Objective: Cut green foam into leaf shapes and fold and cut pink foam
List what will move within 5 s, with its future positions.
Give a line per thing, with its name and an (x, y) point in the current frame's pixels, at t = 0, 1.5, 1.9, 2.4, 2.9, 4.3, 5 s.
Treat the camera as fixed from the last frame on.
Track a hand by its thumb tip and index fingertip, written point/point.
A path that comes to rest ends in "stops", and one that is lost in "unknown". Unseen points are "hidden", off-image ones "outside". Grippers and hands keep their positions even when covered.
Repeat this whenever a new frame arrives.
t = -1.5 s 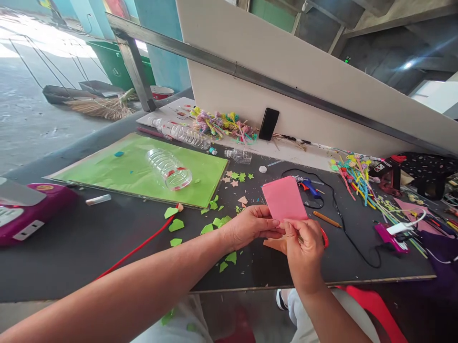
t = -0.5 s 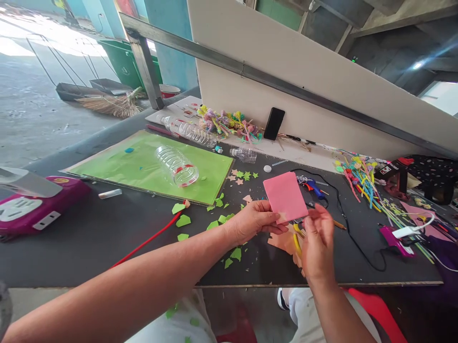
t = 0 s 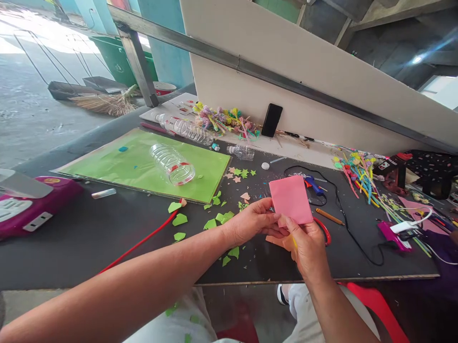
left hand: (284, 216)/(287, 211) (286, 220)/(285, 226) (285, 219)/(282, 226) (280, 207)/(283, 227) (280, 210)/(283, 225) (285, 220)/(283, 225) (285, 221)/(286, 222)

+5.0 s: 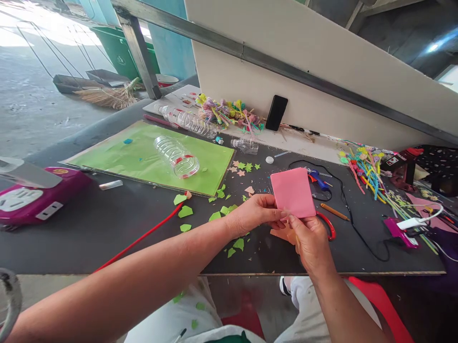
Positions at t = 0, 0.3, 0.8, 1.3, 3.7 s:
folded pink foam sheet: (293, 193) (293, 193) (293, 193) (277, 175) (321, 283)
scissors with red and yellow handles: (314, 227) (314, 227) (314, 227) (314, 227) outside
small peach flower cutout: (285, 215) (285, 214) (285, 215) (274, 197) outside
left hand: (291, 214)/(291, 216) (288, 211)/(288, 216) (289, 213)/(288, 216) (280, 195)/(277, 196) outside/(289, 338)
right hand: (289, 213)/(284, 206) (291, 213)/(285, 207) (289, 213)/(284, 209) (318, 211)/(315, 207) outside

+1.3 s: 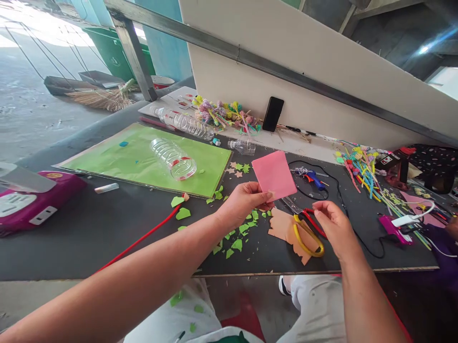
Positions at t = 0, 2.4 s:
folded pink foam sheet: (274, 175) (312, 276)
scissors with red and yellow handles: (301, 221) outside
small peach flower cutout: (271, 197) outside
left hand: (277, 195)/(274, 196) outside/(285, 331)
right hand: (314, 210)/(312, 206) outside

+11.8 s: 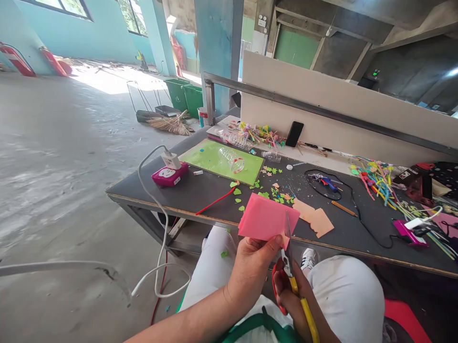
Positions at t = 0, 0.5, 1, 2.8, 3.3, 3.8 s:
folded pink foam sheet: (268, 220) (268, 218) (265, 214) (303, 236) (278, 217) (276, 212)
scissors with red and yellow handles: hidden (290, 272) hidden hidden (323, 265) (296, 283)
small peach flower cutout: (284, 241) (285, 240) (268, 238) (291, 250) (266, 230) (269, 229)
left hand: (282, 237)/(284, 235) (281, 236)/(283, 237) (270, 234)/(271, 236) (294, 250)/(290, 257) (269, 230)/(266, 236) (265, 226)/(262, 234)

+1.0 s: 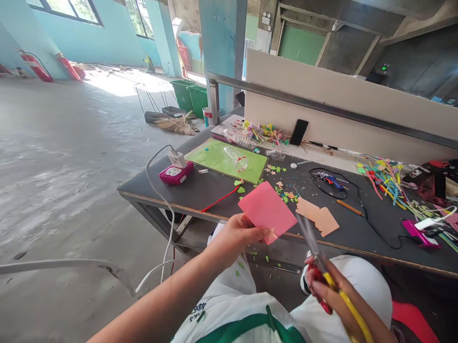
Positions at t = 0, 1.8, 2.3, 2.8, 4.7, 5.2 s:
folded pink foam sheet: (268, 212) (306, 234) (281, 215) (279, 210) (291, 231) (291, 231)
scissors with red and yellow handles: hidden hidden (326, 263) (299, 281) (295, 276) (294, 276)
small peach flower cutout: (270, 235) (293, 248) (269, 228) (271, 227) (271, 237) (270, 237)
left hand: (272, 231)/(273, 233) (297, 248)/(292, 254) (272, 227)/(268, 234) (268, 224)/(265, 231) (278, 236)/(271, 243) (277, 238)/(271, 242)

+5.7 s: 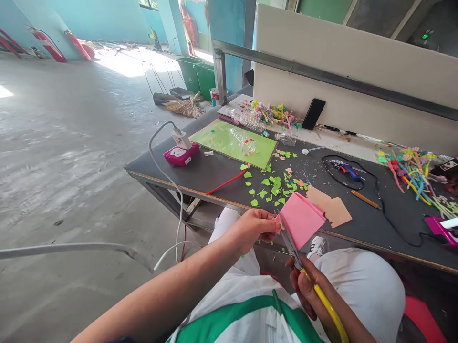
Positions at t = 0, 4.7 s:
folded pink foam sheet: (301, 219) (296, 211)

